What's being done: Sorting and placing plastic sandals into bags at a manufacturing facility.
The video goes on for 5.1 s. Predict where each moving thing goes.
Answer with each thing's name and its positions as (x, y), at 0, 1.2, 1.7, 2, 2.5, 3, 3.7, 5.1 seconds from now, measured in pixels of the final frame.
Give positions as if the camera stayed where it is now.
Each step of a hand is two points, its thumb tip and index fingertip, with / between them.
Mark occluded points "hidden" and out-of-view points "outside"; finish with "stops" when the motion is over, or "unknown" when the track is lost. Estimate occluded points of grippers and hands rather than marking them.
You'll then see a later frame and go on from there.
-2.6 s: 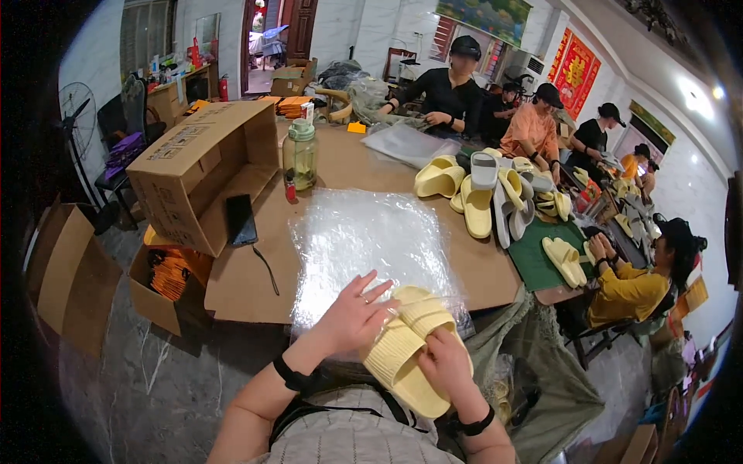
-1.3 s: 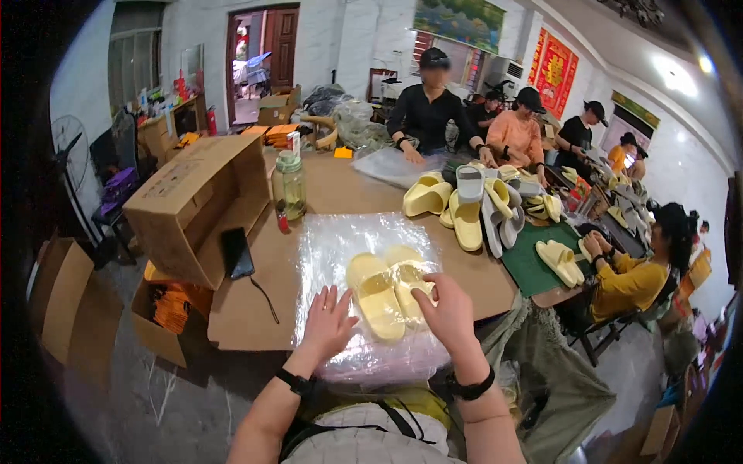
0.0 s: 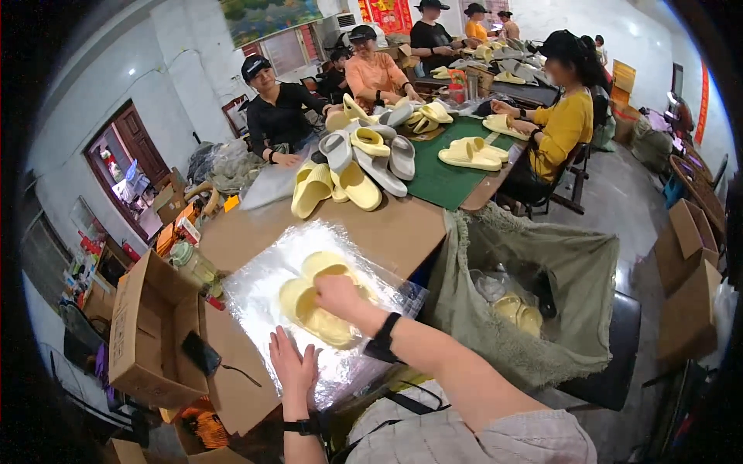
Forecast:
pair of yellow sandals: (325, 299) (501, 304) (488, 294) stops
pair of yellow sandals: (474, 153) (474, 153) (474, 153) (449, 189) (407, 227) (420, 241) (434, 231) (330, 301)
clear plastic bag: (327, 304) (505, 308) (493, 296) stops
right hand: (317, 295)/(323, 292) (480, 301)/(480, 303) (473, 236)/(474, 227) (431, 216)/(442, 202) (383, 254)/(393, 247) (420, 250)/(424, 247) (435, 231)/(441, 228) (325, 302)/(335, 295)

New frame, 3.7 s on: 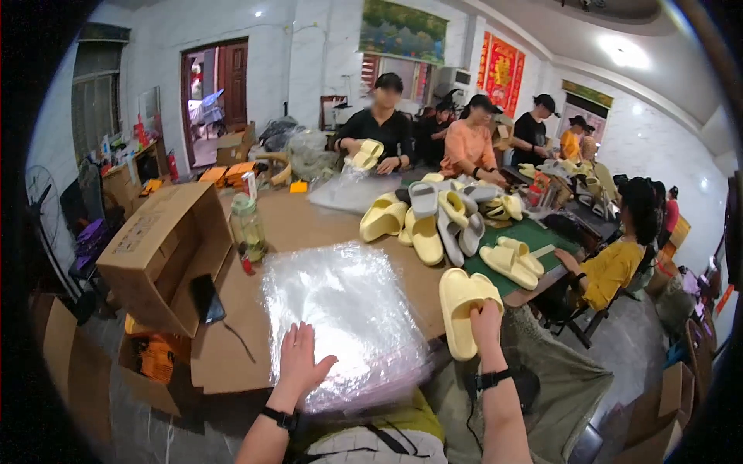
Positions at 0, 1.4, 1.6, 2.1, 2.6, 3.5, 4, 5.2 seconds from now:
pair of yellow sandals: (469, 309) (357, 324) (357, 325) (358, 325) (356, 325) (356, 327) (358, 325) (434, 355)
right hand: (473, 309)/(479, 309) (352, 323)/(364, 322) (353, 323)/(365, 322) (354, 322)/(365, 320) (352, 322)/(364, 323) (354, 321)/(363, 324) (356, 323)/(363, 325) (441, 364)/(441, 355)

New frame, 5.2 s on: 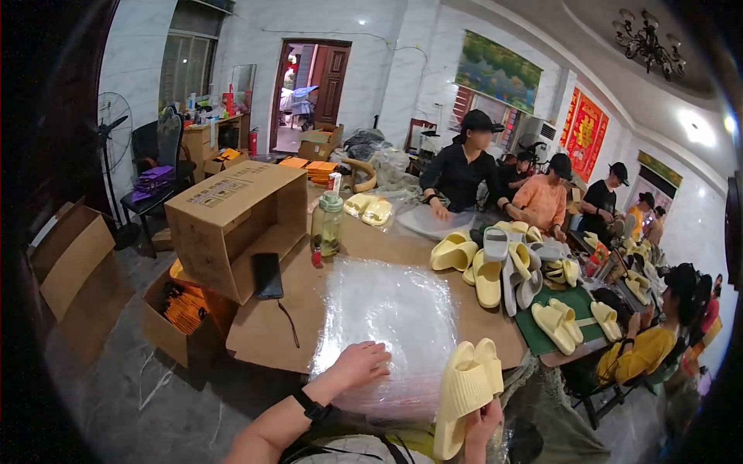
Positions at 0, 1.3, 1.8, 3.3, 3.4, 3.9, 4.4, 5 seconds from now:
pair of yellow sandals: (468, 389) (450, 394) (467, 394) (411, 338) (412, 341) (417, 346) (401, 341) (485, 384)
clear plastic bag: (387, 328) (384, 330) (390, 333) (404, 333) (405, 335) (405, 337) (391, 333) (486, 384)
left hand: (387, 372)/(386, 357) (386, 367)/(384, 361) (385, 343)/(389, 339) (412, 400)/(424, 387) (410, 398)/(421, 384) (365, 351)/(358, 323) (366, 356)/(356, 324) (369, 359)/(354, 325)
right hand: (472, 398)/(474, 391) (456, 403)/(462, 391) (470, 405)/(480, 393) (406, 350)/(417, 340) (405, 352)/(416, 340) (438, 364)/(435, 361) (397, 336)/(406, 336) (490, 386)/(495, 387)

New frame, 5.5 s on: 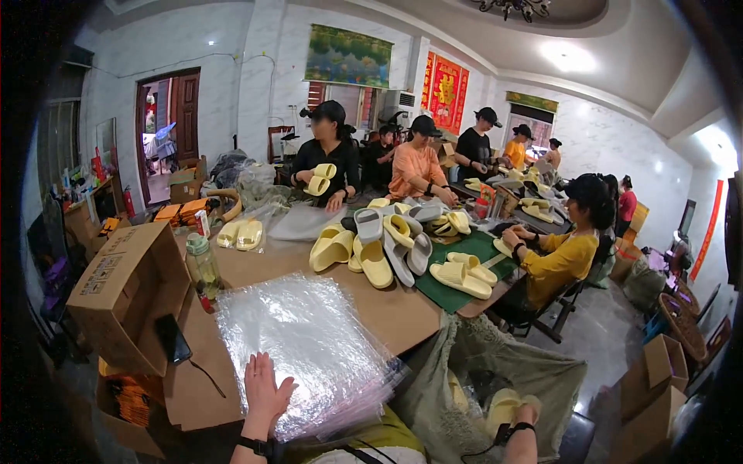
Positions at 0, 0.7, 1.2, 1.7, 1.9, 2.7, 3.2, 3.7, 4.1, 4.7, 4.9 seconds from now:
pair of yellow sandals: (373, 262) (373, 262) (373, 262) (373, 262) (370, 267) (383, 298) (377, 279) (328, 288) (317, 325) stops
pair of gray sandals: (407, 259) (407, 259) (407, 259) (407, 259) (407, 264) (416, 314) (413, 302) stops
right hand: (522, 417)/(525, 420) (448, 332)/(454, 326) (387, 289)/(391, 270) (393, 291)/(383, 276) (385, 297)/(379, 283) (403, 307)/(407, 289) (395, 293)/(401, 276) (365, 303)/(375, 280) (348, 338)/(352, 321) (318, 331)/(332, 321) (316, 330)/(324, 324)

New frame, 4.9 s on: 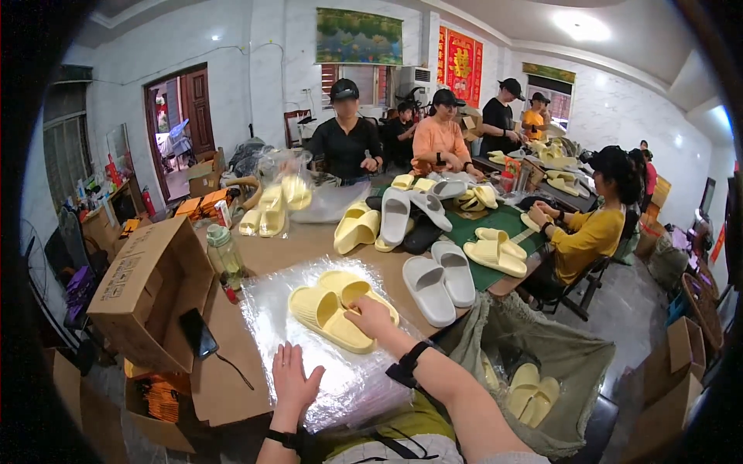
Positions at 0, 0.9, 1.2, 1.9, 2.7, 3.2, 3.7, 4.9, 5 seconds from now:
pair of yellow sandals: (341, 309) (341, 307) (342, 308) (345, 309) (353, 338) (396, 364) (406, 366) (400, 373) (394, 376)
left hand: (322, 370)/(296, 348) (317, 370)/(294, 348) (317, 370)/(293, 348) (318, 372)/(294, 349) (305, 372)/(293, 350) (313, 379)/(303, 355) (333, 381)/(330, 368) (349, 385)/(347, 367) (347, 382)/(347, 368)
right hand: (343, 315)/(352, 307) (338, 312)/(348, 307) (340, 311)/(345, 310) (335, 306)/(347, 305) (344, 335)/(354, 338) (403, 365)/(414, 370) (417, 373)/(422, 369) (415, 376)/(425, 380) (418, 383)/(420, 381)

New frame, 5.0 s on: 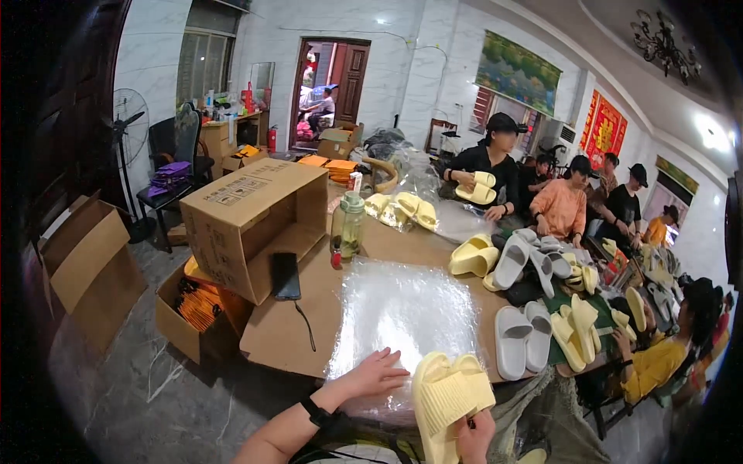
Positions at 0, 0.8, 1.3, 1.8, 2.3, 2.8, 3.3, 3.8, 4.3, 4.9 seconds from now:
pair of yellow sandals: (452, 400) (435, 415) (488, 397) (451, 401) (464, 401) (466, 410) (437, 354) (415, 335) (415, 336) (410, 333)
left hand: (400, 385)/(406, 373) (409, 358)/(413, 346) (405, 355)/(409, 348) (410, 362)/(418, 355) (409, 359)/(414, 346) (432, 384)/(438, 368) (451, 410)/(463, 388) (433, 409)/(448, 378) (380, 347)/(373, 321) (375, 351)/(370, 321)
right hand: (464, 416)/(466, 415) (440, 421)/(450, 424) (490, 415)/(499, 407) (456, 417)/(465, 405) (463, 420)/(471, 416) (451, 422)/(461, 424) (442, 372)/(441, 372) (415, 334)/(424, 331) (450, 427)/(443, 417) (401, 330)/(415, 327)

